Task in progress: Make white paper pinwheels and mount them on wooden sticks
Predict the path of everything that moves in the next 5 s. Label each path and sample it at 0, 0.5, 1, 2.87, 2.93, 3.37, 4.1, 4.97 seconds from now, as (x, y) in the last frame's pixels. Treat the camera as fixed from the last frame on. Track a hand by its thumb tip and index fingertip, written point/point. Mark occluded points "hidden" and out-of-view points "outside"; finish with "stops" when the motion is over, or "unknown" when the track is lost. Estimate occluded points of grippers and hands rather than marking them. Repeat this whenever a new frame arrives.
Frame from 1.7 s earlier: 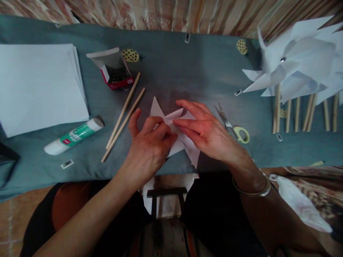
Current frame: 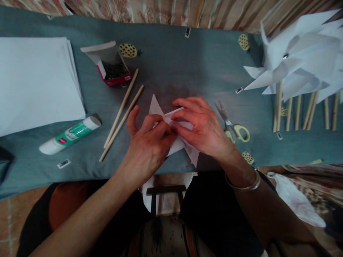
white paper pinwheel: (175, 129) (175, 129) (172, 131) (175, 132) (176, 133) (176, 136) (178, 143) (190, 129)
left hand: (170, 136)/(177, 140) (172, 136)/(176, 137) (159, 125)/(167, 109) unknown
right hand: (174, 124)/(167, 123) (176, 126)/(170, 122) (175, 126)/(169, 121) (177, 126)/(169, 107) (177, 126)/(169, 108) (177, 128)/(172, 110) (181, 139)/(172, 120) (198, 129)/(202, 104)

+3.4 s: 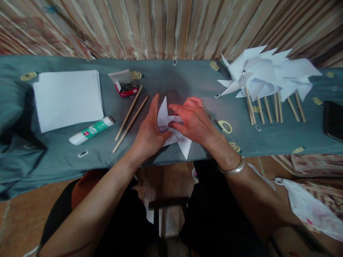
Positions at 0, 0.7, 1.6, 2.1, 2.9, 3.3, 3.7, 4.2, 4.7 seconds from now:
white paper pinwheel: (171, 128) (173, 133) (180, 119) (179, 119) (179, 121) stops
left hand: (173, 131)/(163, 94) (172, 134)/(165, 99) (147, 116)/(141, 94) (165, 131)/(168, 129) (172, 129)/(172, 131) (171, 127)/(171, 132) (172, 126)/(170, 133) (173, 126)/(171, 131) (176, 123)/(171, 130)
right hand: (171, 122)/(167, 110) (175, 129)/(167, 116) (184, 116)/(187, 102) (183, 116)/(188, 105) (179, 121)/(183, 108) stops

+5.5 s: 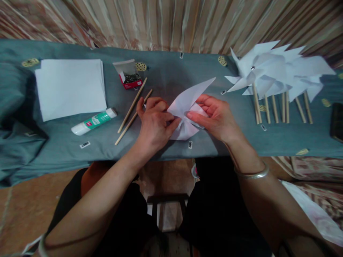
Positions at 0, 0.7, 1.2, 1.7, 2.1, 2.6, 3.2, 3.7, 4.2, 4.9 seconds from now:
white paper pinwheel: (184, 116) (184, 117) (184, 116) (189, 103) (178, 103) (174, 105) (170, 101) (172, 107) (172, 115) (161, 93)
left hand: (181, 120)/(176, 128) (185, 119)/(176, 125) (184, 118)/(176, 124) (190, 116)/(177, 94) (181, 110)/(180, 103) (176, 107)/(174, 105) (171, 101)/(165, 98) (172, 107)/(168, 104) (176, 116)/(171, 111) (161, 94)/(155, 80)
right hand: (186, 116)/(186, 103) (184, 119)/(185, 106) (185, 118)/(187, 106) (192, 100)/(195, 94) (180, 103)/(183, 97) (176, 105)/(180, 100) (202, 90)/(191, 95) (188, 111)/(183, 96) (195, 114)/(185, 101) (191, 118)/(191, 112)

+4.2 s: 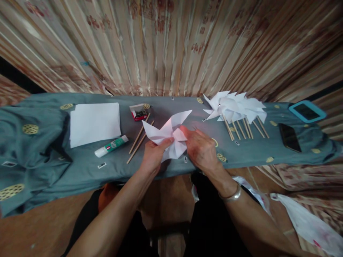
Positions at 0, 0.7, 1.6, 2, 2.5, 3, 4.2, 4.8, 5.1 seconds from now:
white paper pinwheel: (173, 137) (166, 125) (168, 124) (164, 120) (182, 137) (181, 142) (73, 115) (63, 116) (64, 115)
left hand: (176, 138)/(171, 135) (166, 125)/(162, 118) (170, 124)/(165, 118) (167, 121)/(161, 115) (184, 138)/(180, 136) (182, 143)/(181, 143) (82, 116)/(68, 108) (72, 117)/(57, 110) (74, 117)/(57, 110)
right hand: (187, 136)/(180, 128) (185, 138)/(184, 134) (180, 133)/(180, 146) (193, 135)/(187, 141) (193, 138)/(189, 134) (183, 144)/(183, 141) (141, 117)/(137, 118) (133, 113)/(134, 115) (132, 113)/(133, 113)

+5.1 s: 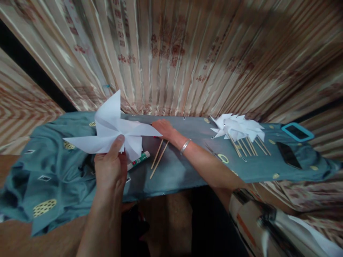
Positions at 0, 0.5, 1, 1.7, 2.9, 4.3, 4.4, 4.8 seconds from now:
white paper pinwheel: (120, 133) (121, 135) (156, 142) (191, 144) (202, 153) stops
metal thumbtack: hidden hidden hidden (226, 145) (205, 153) stops
left hand: (126, 135)/(117, 130) (126, 136)/(117, 131) (160, 142)/(155, 140) (194, 145)/(189, 143) (207, 154)/(202, 152) stops
right hand: (154, 130)/(154, 130) (157, 130)/(156, 131) (193, 160)/(190, 162) (225, 148)/(222, 147) (207, 156)/(206, 155) stops

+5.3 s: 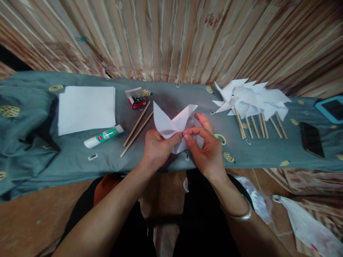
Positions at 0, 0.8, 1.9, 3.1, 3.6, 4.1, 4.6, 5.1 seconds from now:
metal thumbtack: (183, 134) (182, 133) (181, 138) (179, 134) (177, 132) (175, 131) stops
left hand: (184, 134)/(181, 131) (182, 135)/(178, 132) (181, 139)/(178, 136) (176, 134)/(173, 132) (176, 134)/(173, 134) (173, 134)/(171, 134) stops
right hand: (185, 136)/(184, 136) (183, 135)/(184, 134) (183, 139)/(193, 111) (180, 134)/(191, 110) (179, 133)/(188, 114) (176, 133)/(186, 120) (174, 134)/(185, 125) (174, 135)/(184, 127)

